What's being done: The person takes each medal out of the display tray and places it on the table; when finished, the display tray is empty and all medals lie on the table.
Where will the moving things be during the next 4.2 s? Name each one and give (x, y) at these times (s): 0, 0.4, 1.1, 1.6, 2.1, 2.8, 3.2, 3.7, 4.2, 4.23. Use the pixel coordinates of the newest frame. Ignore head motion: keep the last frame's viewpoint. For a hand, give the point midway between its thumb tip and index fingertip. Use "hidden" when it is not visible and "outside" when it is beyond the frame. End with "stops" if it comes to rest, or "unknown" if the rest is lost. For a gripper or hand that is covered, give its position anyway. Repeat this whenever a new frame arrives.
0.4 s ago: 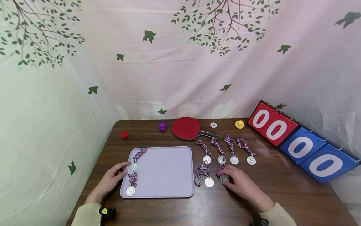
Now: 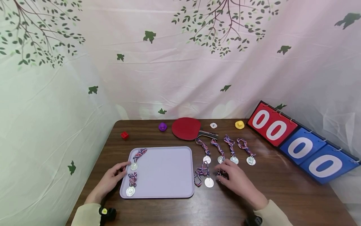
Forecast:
silver medal with striped ribbon: (130, 190) (130, 190) (130, 190) (130, 190) (131, 191) (136, 190) (137, 188) (139, 188) (144, 188) (144, 189)
right hand: (219, 176) (192, 179) (153, 199) (138, 203) (136, 201) (137, 198) (137, 197) (140, 194) (143, 194) (143, 194)

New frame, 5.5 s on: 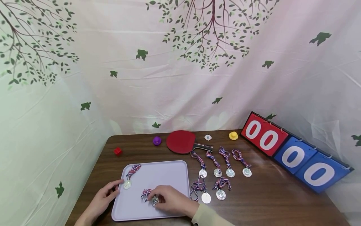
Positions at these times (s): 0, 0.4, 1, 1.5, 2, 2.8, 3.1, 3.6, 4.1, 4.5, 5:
silver medal with striped ribbon: (155, 200) (172, 192) (201, 185) (227, 183) (243, 187) (241, 192) stops
right hand: (154, 205) (171, 196) (203, 186) (229, 184) (245, 188) (241, 190) (223, 181) (178, 185) (146, 194) (132, 197) (136, 195)

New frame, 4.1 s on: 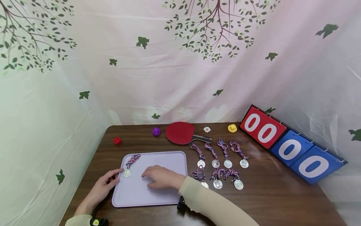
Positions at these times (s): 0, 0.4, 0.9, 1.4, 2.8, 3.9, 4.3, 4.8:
silver medal with striped ribbon: (127, 173) (127, 173) (134, 174) (139, 168) (148, 177) (183, 174) (201, 170) (222, 170)
right hand: (146, 183) (132, 186) (136, 184) (138, 179) (148, 182) (182, 177) (201, 172) (223, 172)

